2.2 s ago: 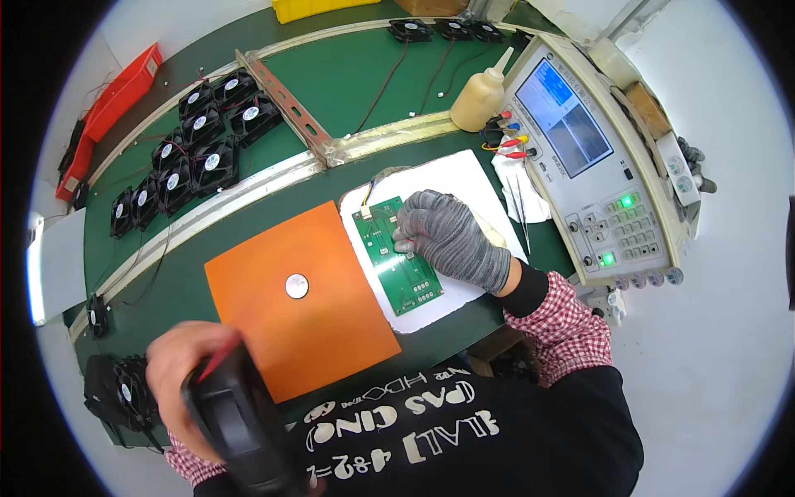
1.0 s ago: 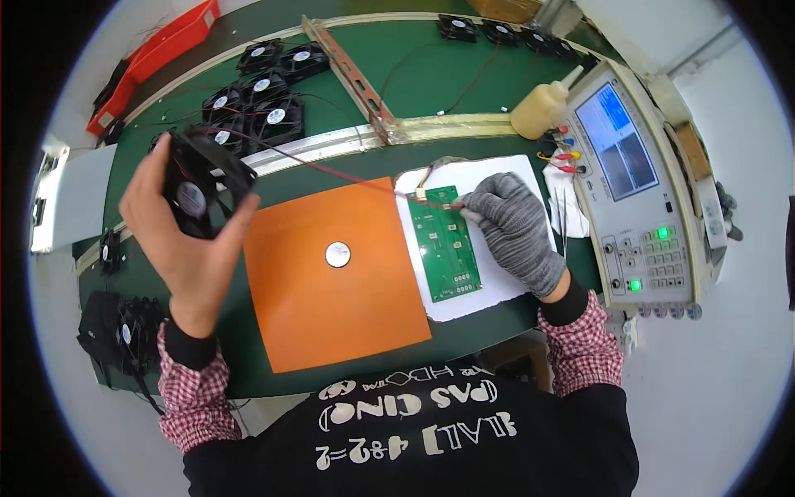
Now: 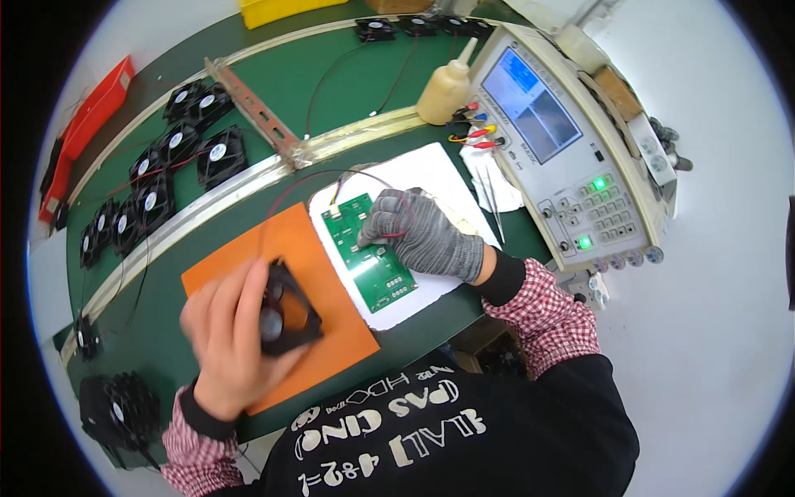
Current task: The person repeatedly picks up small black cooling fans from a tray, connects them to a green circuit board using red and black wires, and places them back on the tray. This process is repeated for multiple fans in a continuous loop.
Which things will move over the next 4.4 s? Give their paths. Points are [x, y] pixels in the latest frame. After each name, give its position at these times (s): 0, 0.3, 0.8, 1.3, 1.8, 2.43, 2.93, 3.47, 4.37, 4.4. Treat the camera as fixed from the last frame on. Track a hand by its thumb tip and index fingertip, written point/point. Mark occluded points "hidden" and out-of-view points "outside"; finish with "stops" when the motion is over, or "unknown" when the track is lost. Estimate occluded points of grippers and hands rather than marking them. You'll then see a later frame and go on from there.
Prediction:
black cooling fan: [280, 311] [225, 464] [275, 366] [339, 46] stops
black cooling fan: [221, 157] [221, 157] [221, 157] [220, 149] [267, 310] [270, 295] [271, 307] [255, 464] [339, 43] [339, 43]
black cooling fan: [153, 201] [153, 201] [153, 201] [153, 201] [153, 201] [153, 201] [153, 201] [153, 201] [322, 275] [337, 305]
left hand: [292, 341]/[254, 273] [216, 471]/[230, 467] [307, 381]/[185, 322] [233, 165]/[216, 117] [243, 354]/[280, 333] [287, 335]/[241, 243] [289, 326]/[256, 272] [263, 445]/[236, 418] [261, 292]/[256, 288] [289, 332]/[287, 330]
right hand: [380, 240]/[369, 240] [369, 243]/[362, 238] [371, 242]/[363, 237] [372, 226]/[371, 186] [381, 257]/[359, 245] [383, 238]/[377, 229] [380, 244]/[373, 232] [380, 245]/[379, 233] [370, 253]/[349, 220] [366, 266]/[333, 240]

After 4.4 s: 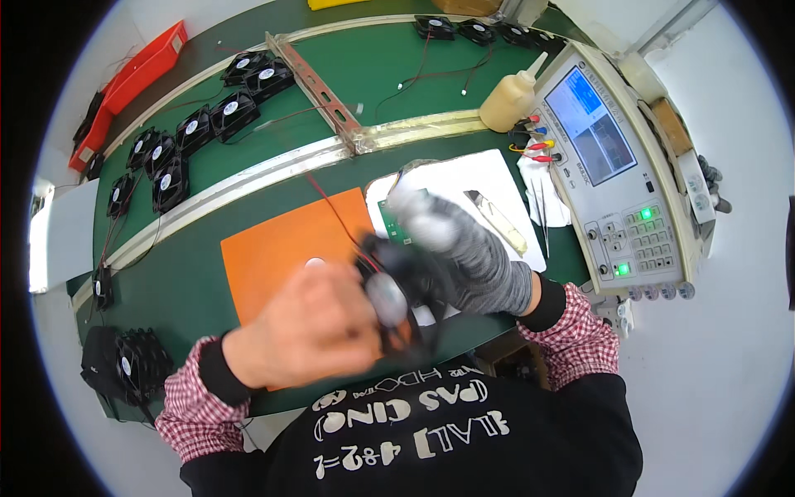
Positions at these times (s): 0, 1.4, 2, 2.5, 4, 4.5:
black cooling fan: [397, 296] [320, 275] [322, 272] [325, 271] [254, 445] [349, 287]
left hand: [332, 314]/[332, 312] [337, 308]/[315, 228] [344, 308]/[317, 230] [338, 311]/[317, 229] [267, 429]/[285, 372] [376, 333]/[327, 228]
right hand: [417, 261]/[394, 230] [436, 231]/[432, 224] [435, 229]/[427, 225] [434, 230]/[428, 221] [431, 236]/[423, 231] [430, 238]/[427, 230]

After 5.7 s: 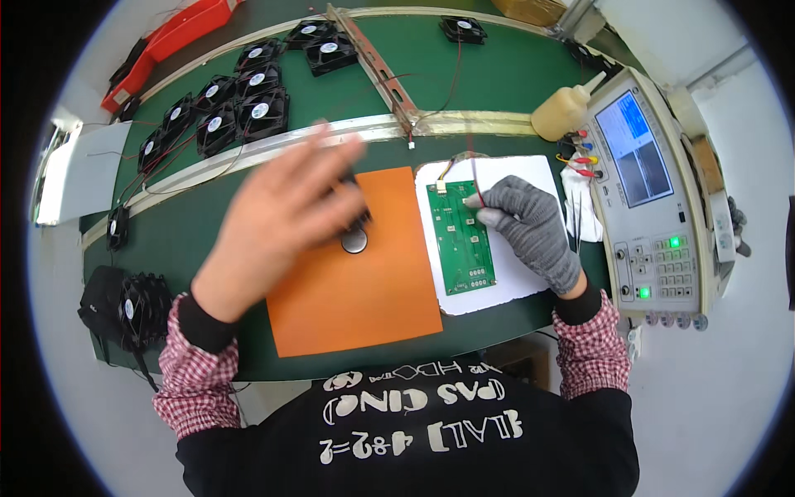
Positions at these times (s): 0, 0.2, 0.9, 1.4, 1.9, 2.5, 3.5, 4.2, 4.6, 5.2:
black cooling fan: [342, 205] [374, 237] [293, 388] [390, 372] [547, 36] stops
black cooling fan: [263, 113] [263, 113] [263, 113] [263, 113] [289, 105] [217, 104] [341, 401] [483, 173] [560, 43] [560, 43]
black cooling fan: [330, 53] [330, 53] [330, 53] [330, 53] [330, 53] [330, 53] [330, 53] [330, 53] [354, 74] [229, 138]
left hand: [315, 212]/[345, 190] [333, 225]/[352, 180] [288, 396]/[343, 395] [339, 330]/[265, 312] [297, 126]/[289, 121] [185, 78]/[182, 74] [296, 417]/[360, 373] [444, 190]/[454, 90] [356, 92]/[349, 82] [246, 204]/[241, 198]
right hand: [485, 218]/[481, 203] [478, 223]/[476, 214] [467, 230]/[469, 222] [466, 232]/[471, 223] [481, 213]/[486, 187] [484, 306]/[477, 292] [472, 228]/[467, 218] [474, 228]/[474, 222] [488, 220]/[496, 200] [489, 212]/[483, 200]

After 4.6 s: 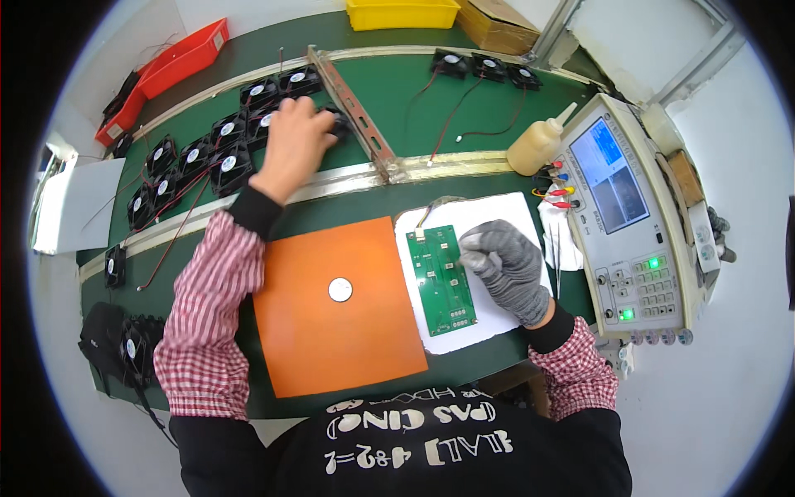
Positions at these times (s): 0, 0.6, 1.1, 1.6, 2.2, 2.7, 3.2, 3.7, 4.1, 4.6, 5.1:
black cooling fan: [325, 124] [210, 204] [350, 290] [373, 429] [340, 420] [464, 91] stops
black cooling fan: [265, 123] [265, 123] [265, 123] [265, 123] [265, 123] [349, 143] [261, 228] [350, 296] [351, 300] [259, 441] [405, 108]
left hand: [329, 142]/[321, 133] [232, 262]/[227, 259] [362, 328]/[360, 252] [366, 408]/[313, 408] [317, 376]/[300, 306] [340, 172]/[335, 166] [245, 281]/[243, 275] [347, 325]/[335, 252] [362, 327]/[354, 250] [211, 416]/[313, 411] [367, 155]/[336, 87]
right hand: [461, 262]/[467, 242] [463, 253]/[456, 242] [450, 266]/[445, 255] [448, 266]/[442, 259] [450, 269]/[445, 265] [470, 248]/[483, 214] [466, 261]/[456, 252] [450, 267]/[442, 256] [456, 275]/[435, 266] [447, 270]/[439, 261] [460, 254]/[458, 242]

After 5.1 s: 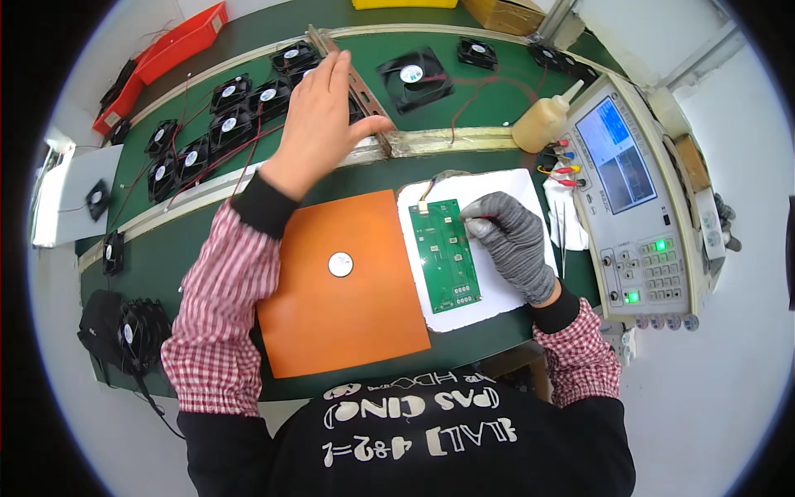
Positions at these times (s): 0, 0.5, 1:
black cooling fan: [415, 80] [431, 43] [431, 43]
black cooling fan: [350, 114] [428, 347] [342, 259]
left hand: [374, 128]/[344, 60] [392, 386]/[427, 381] [318, 264]/[355, 247]
right hand: [466, 229]/[465, 216] [441, 293]/[411, 266] [450, 243]/[453, 235]

